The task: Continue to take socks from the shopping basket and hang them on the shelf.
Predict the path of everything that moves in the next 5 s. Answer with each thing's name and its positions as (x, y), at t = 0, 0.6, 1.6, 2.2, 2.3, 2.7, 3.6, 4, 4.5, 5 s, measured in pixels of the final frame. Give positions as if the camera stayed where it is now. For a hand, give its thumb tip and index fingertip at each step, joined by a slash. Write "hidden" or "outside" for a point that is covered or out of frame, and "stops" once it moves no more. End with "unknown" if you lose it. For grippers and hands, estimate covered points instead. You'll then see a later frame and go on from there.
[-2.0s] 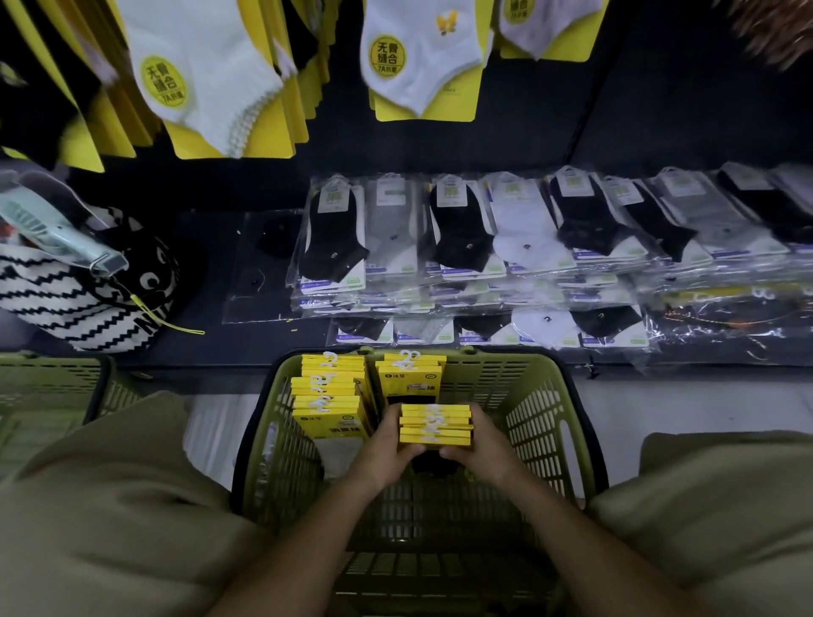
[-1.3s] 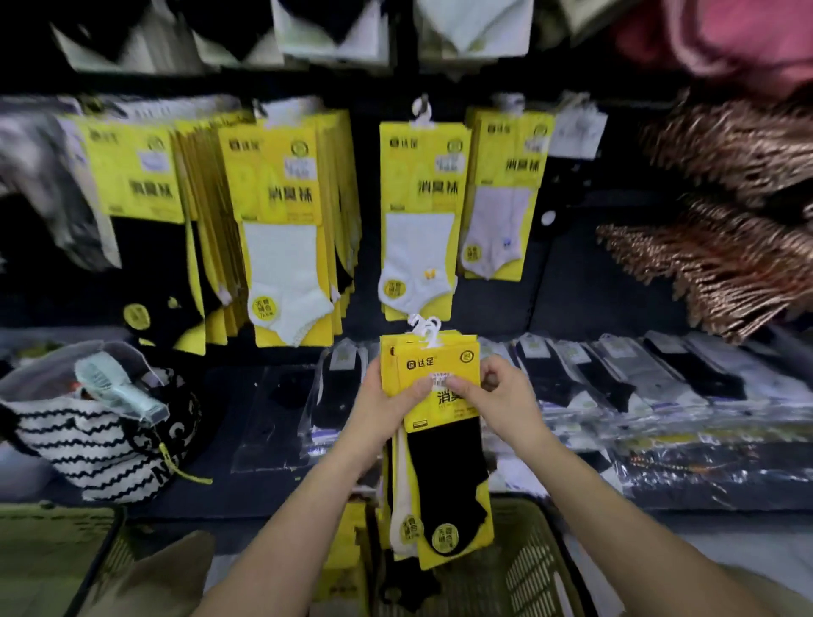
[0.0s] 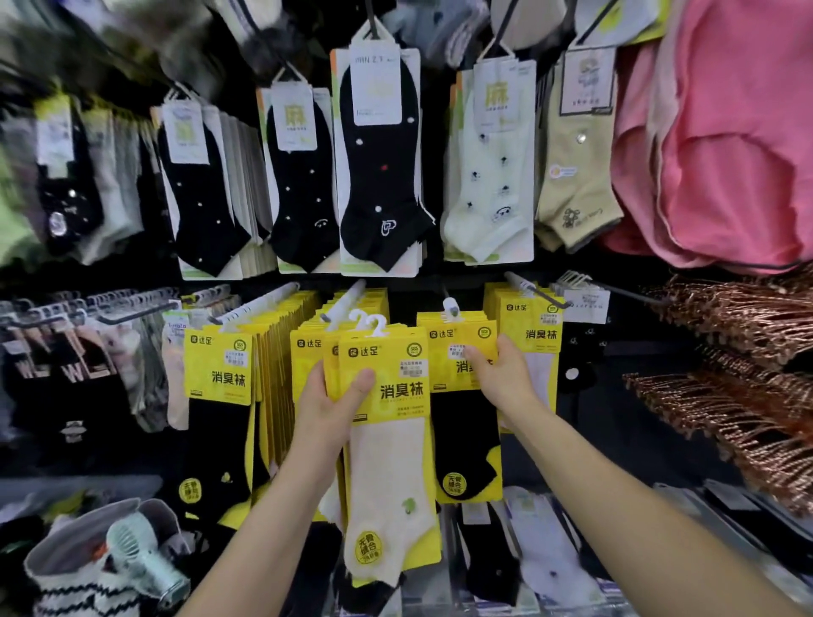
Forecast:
cream socks on yellow card: (389, 452) (437, 449) (465, 409) hidden hidden hidden hidden hidden hidden hidden
black socks on yellow card: hidden hidden (396, 452) (478, 452) (489, 448) (463, 412) (455, 328) (455, 328) hidden hidden
black socks on yellow card: hidden hidden hidden (425, 470) (415, 468) (381, 470) (478, 484) (486, 438) (457, 369) (457, 369)
lilac socks on yellow card: hidden hidden hidden hidden hidden hidden hidden (382, 438) (401, 455) (475, 438)
small white plastic hook: hidden hidden hidden hidden hidden hidden hidden (364, 321) (393, 331) (476, 325)
left hand: (373, 370)/(358, 352) (427, 366)/(411, 352) (375, 356)/(369, 349) (400, 359)/(406, 358) (384, 357)/(388, 353) (354, 360)/(361, 359) (422, 368)/(433, 367) (346, 358)/(359, 358) (373, 366)/(388, 364) (383, 368)/(396, 380)
right hand: (467, 341)/(473, 345) (448, 353)/(468, 355) (468, 332)/(483, 331) (474, 357)/(484, 360) (488, 349)/(496, 344) (466, 331)/(477, 332) (480, 360)/(484, 362) (493, 331)/(496, 334) (488, 337)/(501, 338) (504, 342)/(509, 348)

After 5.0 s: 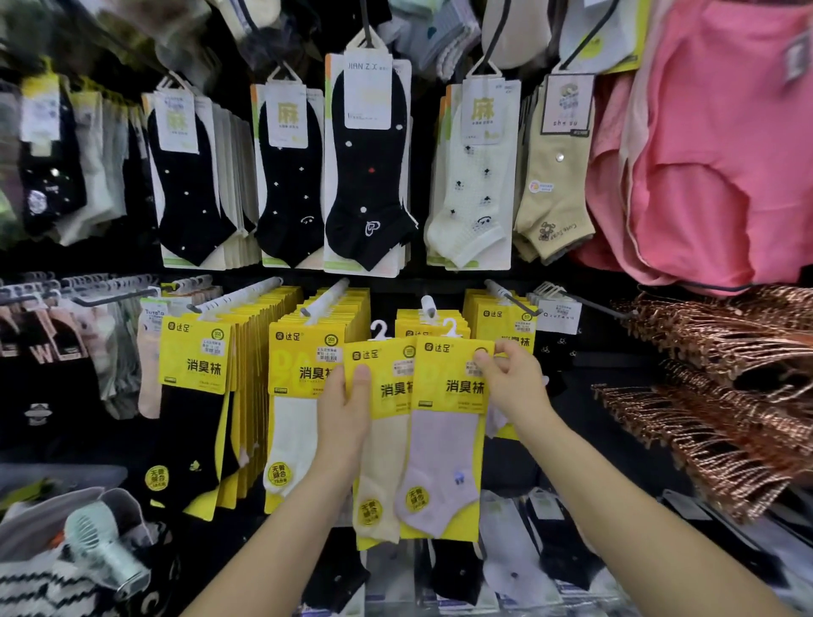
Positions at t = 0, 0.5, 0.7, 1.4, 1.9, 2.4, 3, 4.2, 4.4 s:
lilac socks on yellow card: (445, 436) (438, 425) (441, 436) (467, 455) (395, 467) (383, 471) (393, 492) (406, 494) (403, 490)
cream socks on yellow card: (381, 443) (355, 445) (370, 446) (355, 472) (352, 396) (343, 397) (354, 412) (373, 412) (368, 412)
small white plastic hook: (451, 327) (428, 315) (428, 314) (428, 314) (428, 314) (432, 310) (453, 360) (469, 382) (469, 381)
left hand: (359, 363)/(371, 376) (332, 362)/(340, 359) (347, 366)/(355, 364) (323, 389)/(332, 393) (382, 398)/(364, 387) (374, 402)/(357, 391) (384, 423)/(368, 405) (400, 427)/(388, 406) (397, 428)/(385, 405)
right hand: (477, 345)/(482, 351) (445, 345)/(454, 341) (462, 350)/(467, 353) (485, 355)/(483, 358) (456, 327)/(459, 330) (442, 310)/(438, 315) (452, 368)/(462, 399) (463, 388)/(457, 386) (462, 385)/(454, 387)

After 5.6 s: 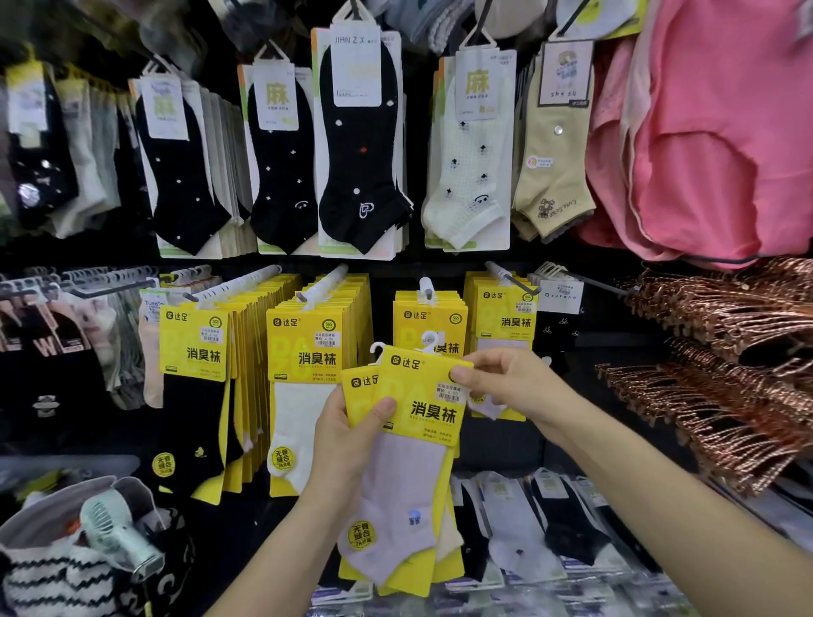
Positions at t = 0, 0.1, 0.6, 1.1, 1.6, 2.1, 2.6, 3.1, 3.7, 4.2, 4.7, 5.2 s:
lilac socks on yellow card: (406, 464) (411, 453) (425, 396) (430, 319) hidden hidden hidden hidden hidden hidden hidden hidden
cream socks on yellow card: (360, 392) (364, 387) (333, 453) (419, 444) (431, 410) (435, 396) (427, 388) (432, 345) stops
small white plastic hook: (432, 341) (435, 333) (428, 294) hidden hidden hidden hidden hidden hidden hidden hidden hidden
black socks on yellow card: hidden hidden hidden hidden hidden hidden hidden outside outside outside outside (436, 592)
left hand: (392, 397)/(383, 380) (385, 389)/(382, 376) (305, 368)/(313, 361) (409, 351)/(412, 354) (408, 354)/(395, 334) (426, 321)/(409, 297) (420, 337)/(412, 319) (395, 606)/(374, 574) outside outside outside (428, 517)/(421, 493)
right hand: (451, 366)/(449, 373) (454, 359)/(450, 366) (448, 310)/(455, 323) (443, 345)/(445, 348) (445, 322)/(450, 332) (431, 331)/(445, 308) (427, 351)/(434, 334) (466, 614)/(482, 584) outside outside outside (445, 500)/(462, 498)

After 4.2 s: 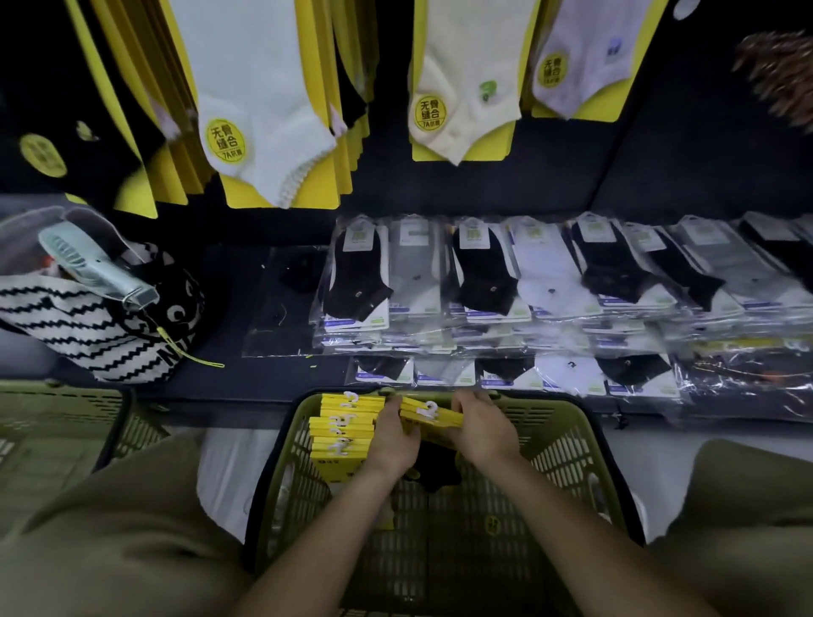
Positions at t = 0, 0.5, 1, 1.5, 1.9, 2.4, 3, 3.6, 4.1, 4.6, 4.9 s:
black socks on yellow card: (432, 443) (451, 429) (478, 319) (517, 103) outside outside hidden hidden hidden hidden hidden
lilac socks on yellow card: hidden hidden hidden (398, 100) (319, 12) outside outside outside outside hidden hidden
lilac socks on yellow card: hidden hidden hidden hidden hidden hidden (361, 36) (391, 68) (471, 95) (486, 28) (476, 24)
left hand: (413, 427)/(404, 397) (443, 399)/(428, 375) (472, 228)/(460, 200) outside outside outside outside outside outside outside outside
right hand: (445, 426)/(453, 409) (467, 384)/(462, 359) (499, 208)/(524, 207) outside outside outside outside outside outside outside outside

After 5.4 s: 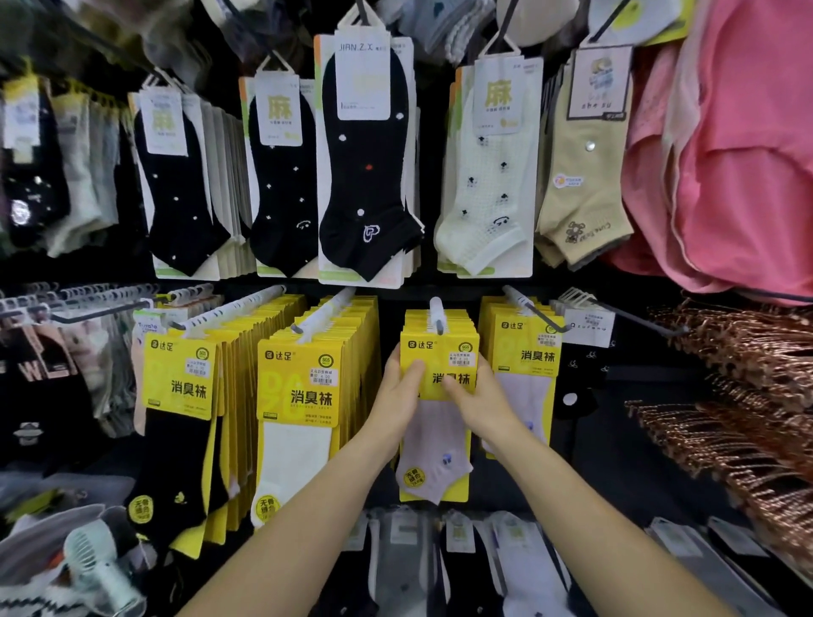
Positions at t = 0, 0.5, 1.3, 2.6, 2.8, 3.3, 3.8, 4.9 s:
cream socks on yellow card: hidden outside outside outside outside outside (462, 431) (407, 390)
lilac socks on yellow card: hidden hidden hidden hidden hidden (406, 607) (371, 506) (462, 460)
left hand: (421, 368)/(419, 346) outside outside outside outside (428, 488)/(417, 471) (355, 396)/(346, 387) (338, 378)/(335, 375)
right hand: (444, 379)/(447, 357) outside outside outside outside (487, 470)/(490, 479) (464, 340)/(485, 331) (476, 357)/(477, 365)

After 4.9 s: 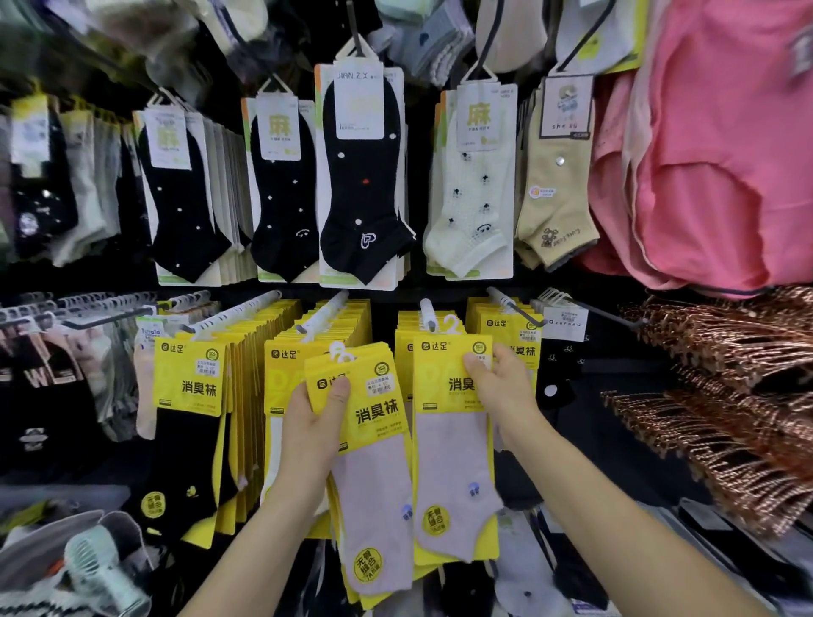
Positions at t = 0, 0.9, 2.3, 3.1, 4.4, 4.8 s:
lilac socks on yellow card: (455, 445) (448, 426) (448, 426) hidden hidden hidden
lilac socks on yellow card: (370, 471) (396, 489) (454, 425) (448, 454) (430, 439) (438, 437)
bunch of carded socks, white pair in front: hidden hidden (345, 479) (354, 485) (328, 491) (378, 495)
left hand: (341, 373)/(338, 370) (381, 381)/(378, 379) (310, 378)/(321, 380) (321, 385)/(331, 385) (306, 405)/(303, 401) (363, 397)/(358, 389)
right hand: (465, 352)/(465, 360) (429, 381)/(448, 384) (460, 341)/(467, 357) (448, 338)/(457, 362) (426, 316)/(427, 325) (397, 366)/(424, 367)

